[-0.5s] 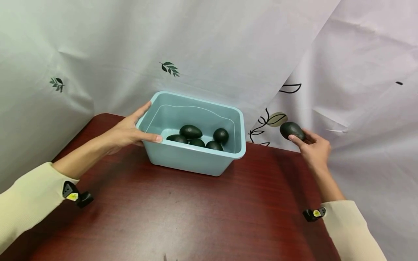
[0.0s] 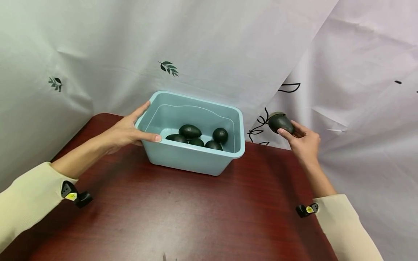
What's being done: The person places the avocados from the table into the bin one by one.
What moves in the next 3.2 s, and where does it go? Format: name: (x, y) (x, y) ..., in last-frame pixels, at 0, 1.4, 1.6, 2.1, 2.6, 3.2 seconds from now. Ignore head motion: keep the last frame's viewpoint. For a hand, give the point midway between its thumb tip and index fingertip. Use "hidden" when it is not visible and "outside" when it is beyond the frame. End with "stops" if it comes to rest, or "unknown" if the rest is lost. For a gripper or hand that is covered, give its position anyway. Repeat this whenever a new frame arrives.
dark green avocado: (280, 124) (260, 117) (257, 116) (247, 111) (236, 109) (218, 126)
right hand: (285, 125) (263, 117) (259, 115) (249, 110) (237, 108) (229, 111)

